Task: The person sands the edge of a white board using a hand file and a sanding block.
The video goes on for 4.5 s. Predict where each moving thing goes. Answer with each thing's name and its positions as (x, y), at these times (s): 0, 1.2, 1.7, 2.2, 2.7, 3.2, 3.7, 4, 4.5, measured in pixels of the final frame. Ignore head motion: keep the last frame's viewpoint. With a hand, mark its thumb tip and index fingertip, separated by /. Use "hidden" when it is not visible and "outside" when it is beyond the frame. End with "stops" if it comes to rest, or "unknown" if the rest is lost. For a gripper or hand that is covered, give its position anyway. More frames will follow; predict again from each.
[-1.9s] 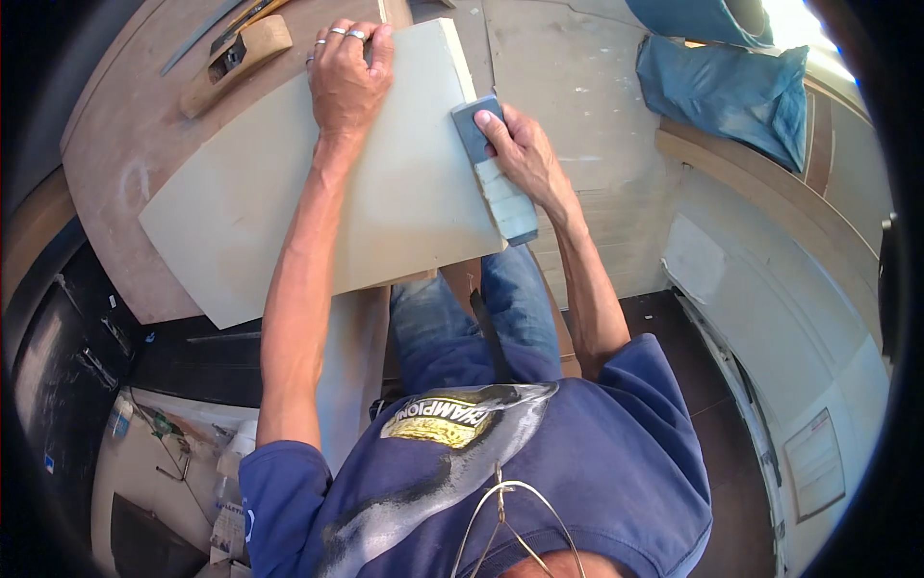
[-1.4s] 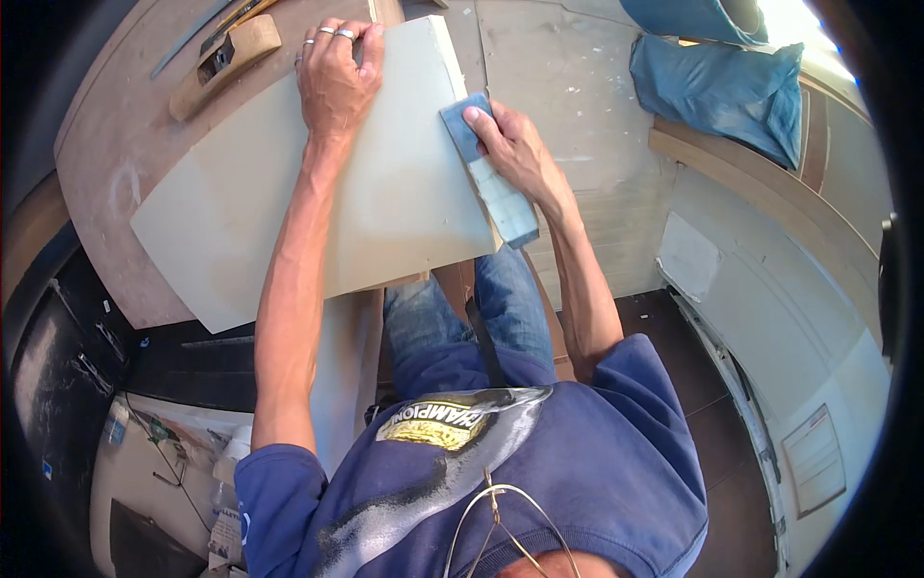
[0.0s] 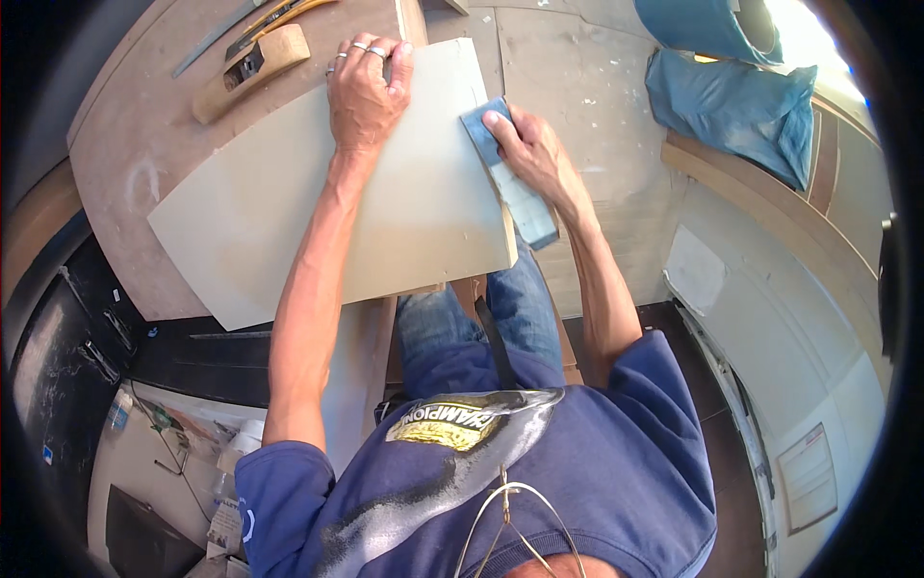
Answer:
blue-grey sanding block: (508, 173) (488, 195) (482, 187) (483, 177) (483, 186) (491, 174) (493, 188) (489, 181) (489, 179)
white board: (357, 199) (359, 192) (348, 200) (342, 198) stops
left hand: (406, 45)/(399, 48) (443, 46)/(438, 37) (447, 45)/(437, 44) (458, 49)/(446, 46) (461, 48)/(448, 44) (476, 29)/(456, 27) stops
right hand: (488, 113)/(493, 135) (497, 139)/(505, 146) (499, 129)/(505, 161) (507, 123)/(507, 154) (502, 147)/(536, 140) (461, 167)/(524, 131) (464, 178)/(510, 146) (461, 164)/(501, 135) (460, 161)/(497, 129)

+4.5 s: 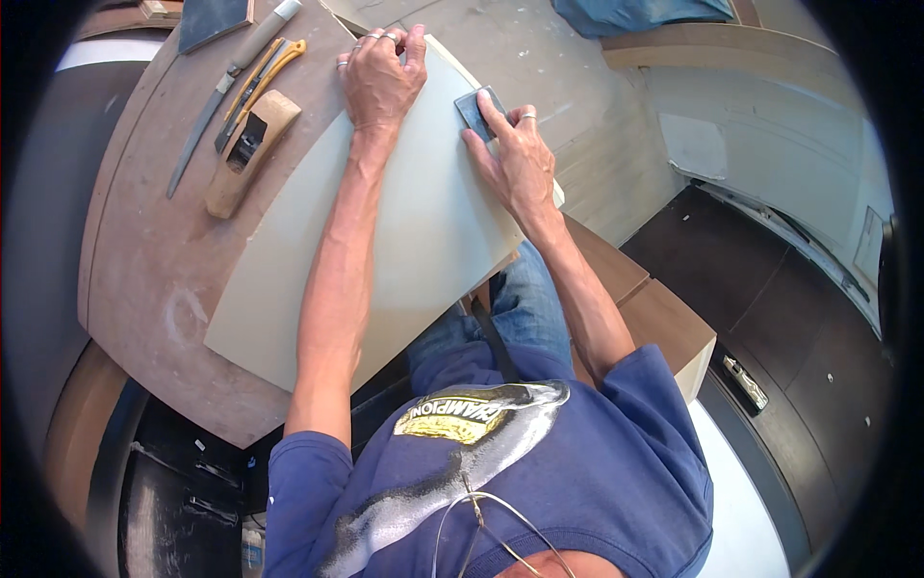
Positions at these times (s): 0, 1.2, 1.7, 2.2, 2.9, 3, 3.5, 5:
blue-grey sanding block: (501, 142) (499, 141) (496, 136) (504, 141) (501, 119) (502, 121) (501, 117) (497, 112)
left hand: (420, 29)/(403, 43) (419, 30)/(404, 46) (421, 30)/(407, 47) (418, 28)/(406, 44) (417, 27)/(406, 48) (416, 27)/(405, 47) (399, 27)/(393, 50) (368, 77)/(358, 81)
right hand: (470, 140)/(483, 99) (469, 141)/(481, 102) (471, 136)/(479, 96) (475, 139)/(481, 101) (483, 127)/(478, 90) (481, 129)/(477, 91) (479, 127)/(473, 87) (468, 117)/(465, 78)

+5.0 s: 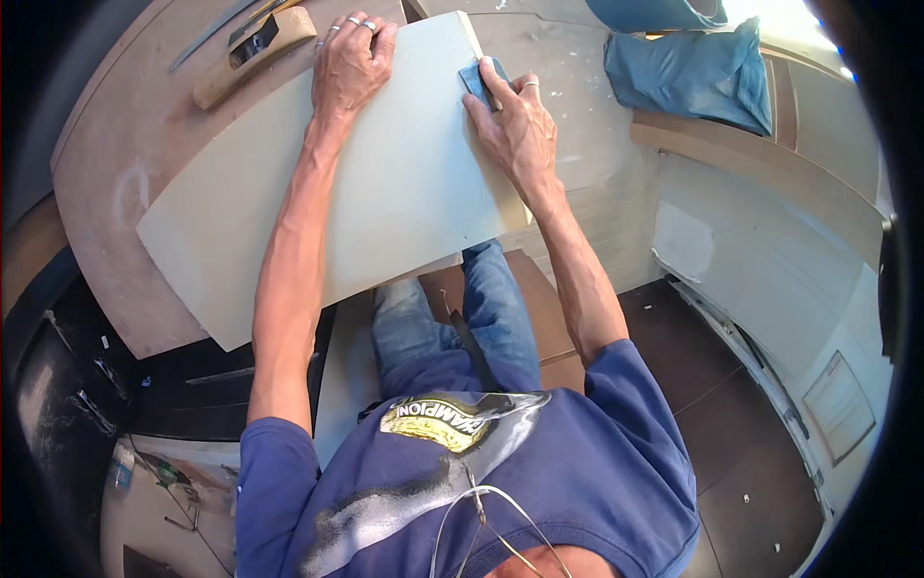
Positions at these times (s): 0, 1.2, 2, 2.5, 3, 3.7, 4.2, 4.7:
blue-grey sanding block: (500, 110) (496, 118) (504, 162) (506, 183) (483, 106) (477, 79) (515, 232) (514, 208)
right hand: (469, 103)/(483, 67) (471, 118)/(489, 81) (480, 161)/(498, 120) (481, 179)/(497, 140) (459, 102)/(475, 63) (455, 73)/(472, 37) (496, 227)/(518, 187) (487, 203)/(505, 163)

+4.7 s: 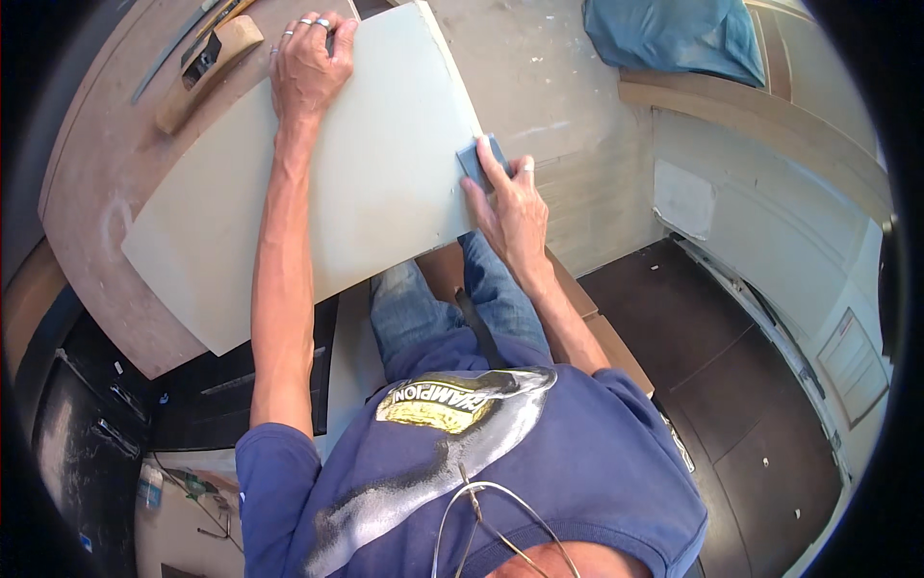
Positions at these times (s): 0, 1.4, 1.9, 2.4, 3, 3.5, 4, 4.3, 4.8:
blue-grey sanding block: (494, 185) (515, 225) (532, 121) (171, 4) (168, 13) (166, 20) (166, 20) hidden hidden
metal hand file with pale handle: (173, 49) (173, 49) (173, 49) (173, 49) (173, 49) (173, 49) (183, 16) hidden hidden
white board: (321, 179) (333, 181) (288, 194) (283, 206) (286, 213) (281, 205) (280, 212) (303, 198) (313, 193)
left hand: (350, 23)/(337, 30) (340, 25)/(327, 35) (400, 71)/(396, 48) (487, 129)/(469, 86) (402, 114)/(382, 87) (380, 102)/(361, 87) (373, 99)/(358, 89) (373, 86)/(361, 75) (376, 78)/(358, 65)
right hand: (466, 183)/(480, 139) (487, 229)/(507, 186) (510, 122)/(537, 82) (203, 6)/outside (209, 16)/(203, 14) (234, 4)/(220, 2) outside outside outside

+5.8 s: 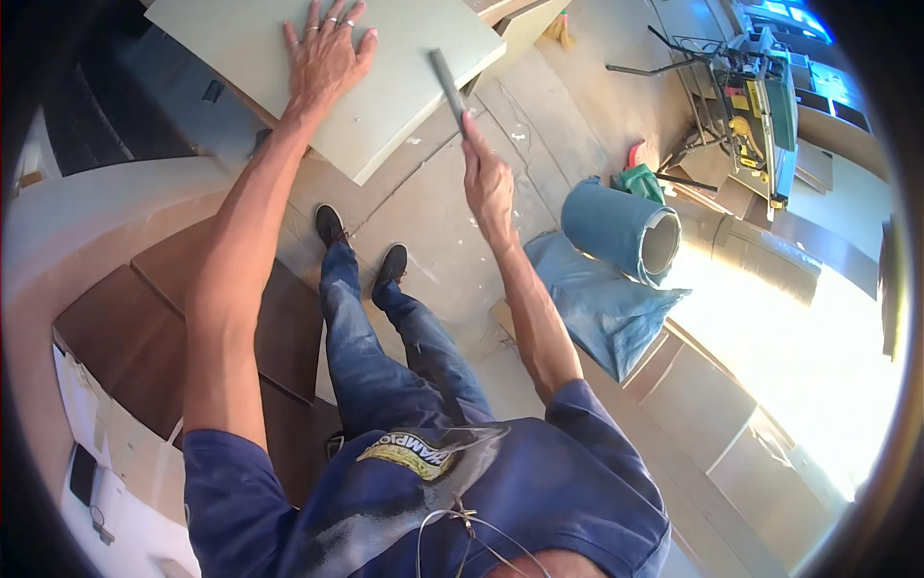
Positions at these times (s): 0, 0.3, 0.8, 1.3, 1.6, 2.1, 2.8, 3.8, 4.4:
metal hand file with pale handle: (459, 113) (452, 112) (458, 64) (456, 84) (455, 82) (465, 48) (480, 45) (486, 57) (492, 62)
white board: (346, 55) (340, 60) (341, 63) (341, 66) (341, 65) (342, 66) (341, 60) (321, 38) (325, 23)
right hand: (469, 140)/(469, 112) (466, 134)/(464, 109) (473, 100)/(468, 77) (470, 111)/(466, 88) (471, 108)/(466, 85) (475, 87)/(471, 63) (488, 78)/(483, 58) (466, 47)/(493, 47) (469, 59)/(491, 49)

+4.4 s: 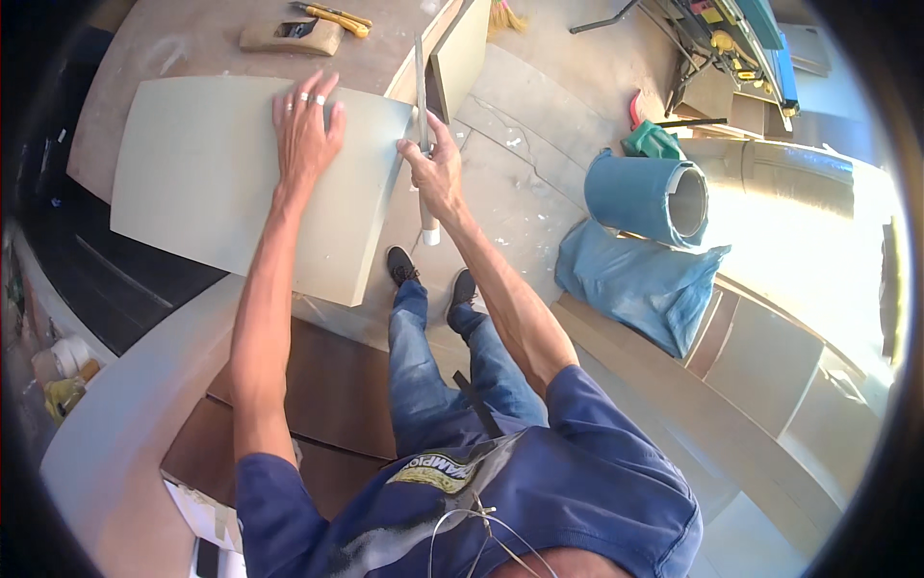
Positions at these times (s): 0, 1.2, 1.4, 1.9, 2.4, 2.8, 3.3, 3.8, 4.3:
metal hand file with pale handle: (424, 136) (419, 143) (412, 144) (419, 152) (414, 138) (421, 133) (428, 154) (435, 118) (419, 145)
white board: (260, 176) (275, 194) (280, 195) (291, 188) (280, 200) (296, 189) (298, 184) (304, 182) (277, 199)
left hand: (338, 110)/(332, 87) (342, 72)/(323, 85) (337, 68)/(317, 80) (350, 70)/(329, 83) (338, 71)/(320, 81) (347, 71)/(327, 79) (337, 73)/(319, 83) (338, 72)/(318, 83) (332, 76)/(313, 87)
right hand: (402, 143)/(423, 113) (444, 178)/(425, 151) (432, 176)/(413, 150) (436, 180)/(420, 155) (435, 171)/(420, 145) (438, 168)/(423, 142) (433, 183)/(417, 157) (439, 156)/(423, 129) (439, 164)/(423, 137)

